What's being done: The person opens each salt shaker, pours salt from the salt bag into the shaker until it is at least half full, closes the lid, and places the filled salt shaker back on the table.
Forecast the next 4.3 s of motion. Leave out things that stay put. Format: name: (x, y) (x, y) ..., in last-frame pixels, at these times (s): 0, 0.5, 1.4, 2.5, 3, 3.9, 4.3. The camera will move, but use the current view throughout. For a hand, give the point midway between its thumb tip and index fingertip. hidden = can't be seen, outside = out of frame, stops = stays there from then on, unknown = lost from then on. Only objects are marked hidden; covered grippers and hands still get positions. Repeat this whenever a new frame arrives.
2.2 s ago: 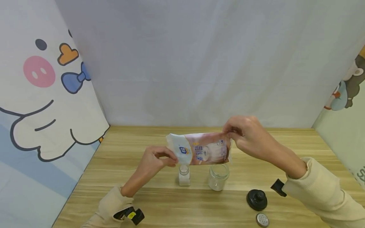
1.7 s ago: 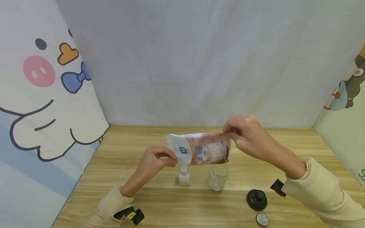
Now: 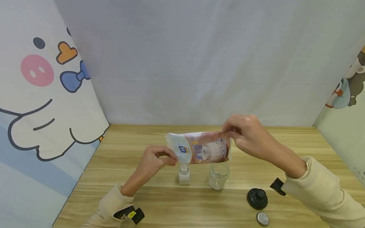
pink and white salt bag: (199, 148) (199, 148) (199, 148) (199, 148) (200, 149) (207, 151) (210, 151)
right hand: (221, 131) (221, 131) (222, 131) (222, 132) (225, 135) (234, 146) (237, 150)

